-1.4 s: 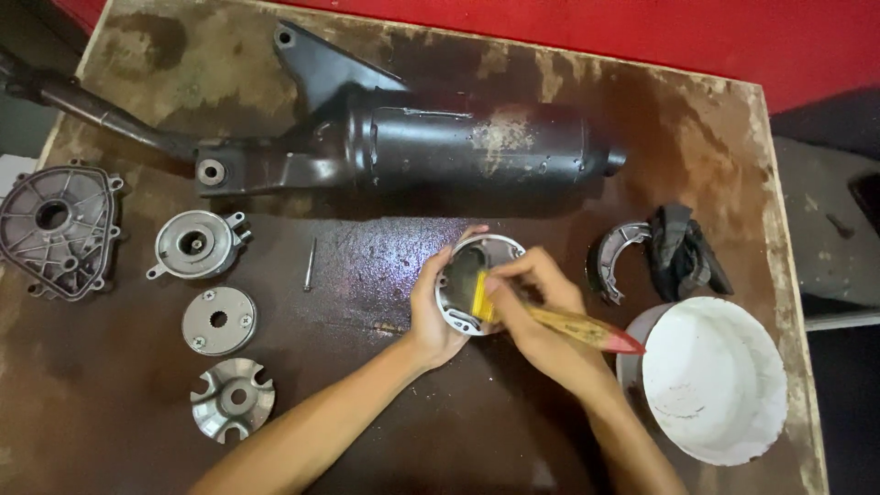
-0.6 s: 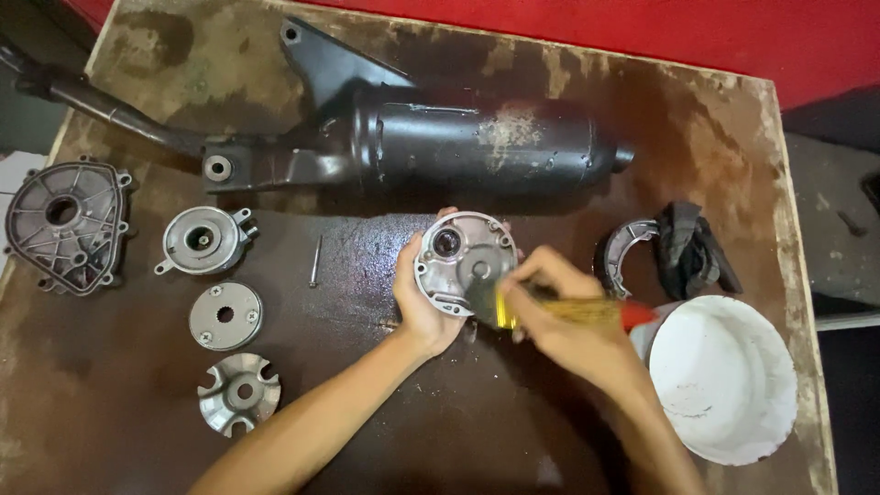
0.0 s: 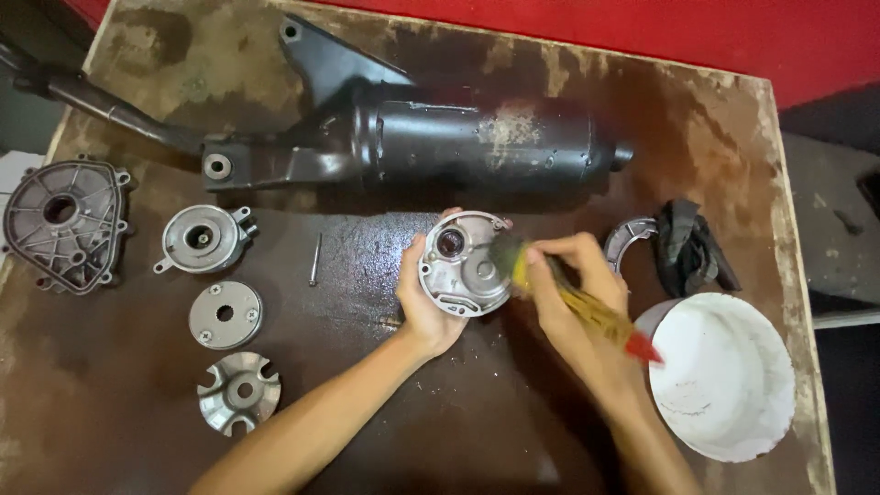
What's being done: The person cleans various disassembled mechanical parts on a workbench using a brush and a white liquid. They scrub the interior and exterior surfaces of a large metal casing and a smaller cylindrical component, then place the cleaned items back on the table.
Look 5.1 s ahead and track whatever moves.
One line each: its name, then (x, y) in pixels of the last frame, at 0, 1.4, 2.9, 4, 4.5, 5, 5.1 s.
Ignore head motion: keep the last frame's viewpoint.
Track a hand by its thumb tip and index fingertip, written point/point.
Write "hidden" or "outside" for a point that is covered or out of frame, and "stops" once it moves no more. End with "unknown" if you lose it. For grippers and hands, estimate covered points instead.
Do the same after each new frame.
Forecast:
round silver metal cover: (467, 264) (484, 281) (466, 264) stops
yellow paintbrush with red tip: (573, 300) (552, 317) (564, 313) (560, 328) (563, 316) (573, 304) (559, 317)
left hand: (419, 236)/(462, 214) (444, 245)/(489, 224) (416, 239)/(460, 213) (423, 242)/(469, 220) (425, 237)/(475, 215) (422, 238)/(483, 224) (419, 238)/(476, 225)

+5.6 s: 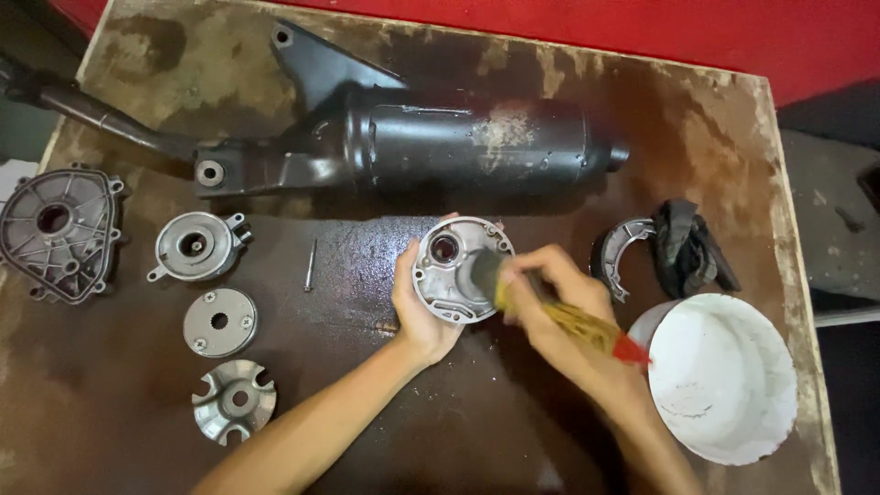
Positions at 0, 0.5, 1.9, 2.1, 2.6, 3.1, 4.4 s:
round silver metal cover: (463, 269) (461, 265) (482, 287) (484, 286) (476, 280) (459, 263) (458, 262)
left hand: (413, 241)/(463, 220) (410, 241)/(458, 214) (440, 250)/(485, 226) (446, 254)/(493, 231) (437, 251)/(485, 227) (406, 240)/(451, 212) (407, 239)/(452, 211)
right hand: (520, 263)/(520, 255) (524, 259)/(528, 252) (503, 289)/(511, 282) (522, 264)/(531, 261) stops

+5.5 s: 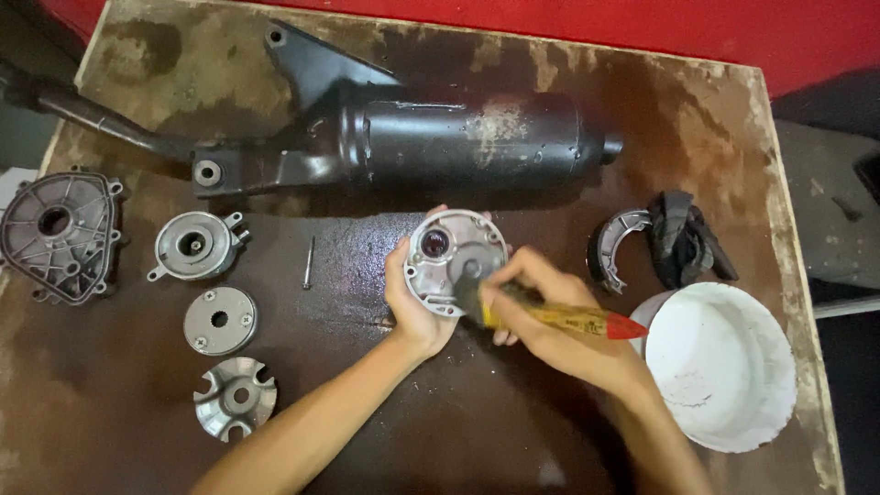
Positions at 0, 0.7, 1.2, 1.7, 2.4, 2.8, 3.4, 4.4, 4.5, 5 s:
round silver metal cover: (457, 263) (463, 260) (464, 264) (464, 266) (477, 274) (475, 273) (463, 265) stops
yellow paintbrush with red tip: (546, 316) (562, 297) (562, 298) (555, 304) (538, 323) (552, 308) (558, 302) (567, 301) (554, 313) (556, 312)
left hand: (403, 240)/(447, 211) (412, 241)/(456, 212) (411, 241)/(457, 212) (411, 239)/(459, 213) (426, 246)/(479, 221) (428, 246)/(473, 220) (412, 242)/(458, 214) stops
right hand: (500, 276)/(504, 273) (510, 262)/(512, 258) (497, 278)/(499, 282) (488, 297)/(490, 293) (484, 293)/(487, 296) (502, 271)/(505, 261) (518, 253)/(523, 251) (519, 259)/(525, 253) (508, 271)/(514, 268) (510, 270)/(515, 263)

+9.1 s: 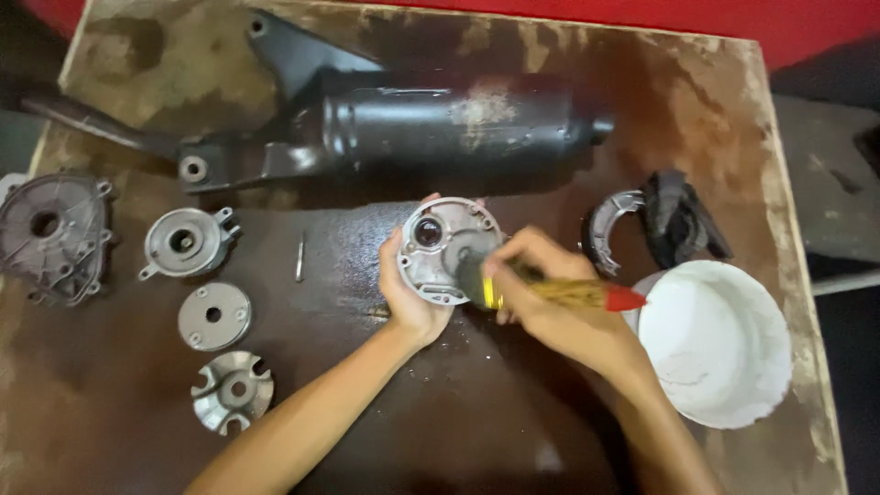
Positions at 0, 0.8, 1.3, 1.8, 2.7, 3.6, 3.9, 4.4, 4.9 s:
round silver metal cover: (450, 252) (454, 251) (454, 252) (449, 252) (452, 252) (454, 253) (451, 253) (468, 264) (478, 273)
yellow paintbrush with red tip: (547, 292) (828, 346) (530, 283) (533, 288) (553, 283) (561, 290) (546, 298) (557, 295) (557, 292)
left hand: (395, 227)/(441, 199) (398, 228)/(445, 201) (406, 225)/(449, 197) (399, 226)/(443, 196) (399, 228)/(444, 198) (404, 230)/(448, 199) (400, 227)/(445, 199) (424, 234)/(467, 207) (439, 242)/(483, 216)
right hand: (499, 253)/(503, 251) (755, 290)/(748, 289) (475, 264)/(482, 262) (479, 268)/(482, 265) (500, 252)/(504, 249) (508, 256)/(510, 251) (490, 280)/(491, 277) (510, 253)/(517, 244) (513, 253)/(519, 241)

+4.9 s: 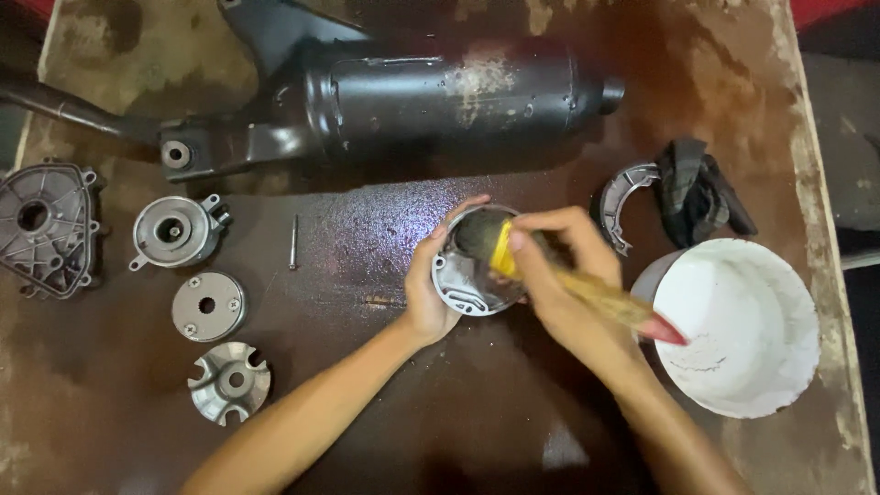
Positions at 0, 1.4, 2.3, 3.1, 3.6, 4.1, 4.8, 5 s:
round silver metal cover: (481, 260) (459, 239) (452, 232) (447, 232) (447, 231) (445, 233) (456, 234) (453, 232)
left hand: (438, 228)/(487, 199) (401, 214)/(451, 180) (405, 209)/(445, 174) (400, 209)/(439, 176) (400, 207)/(439, 176) (399, 209)/(441, 177) (405, 206)/(439, 155) (395, 192)/(440, 160)
right hand: (518, 239)/(525, 226) (527, 234)/(536, 235) (521, 256)/(519, 256) (541, 230)/(549, 232) (532, 233)/(539, 232) (529, 238)/(535, 241) (544, 229)/(552, 231) (526, 243)/(530, 246)

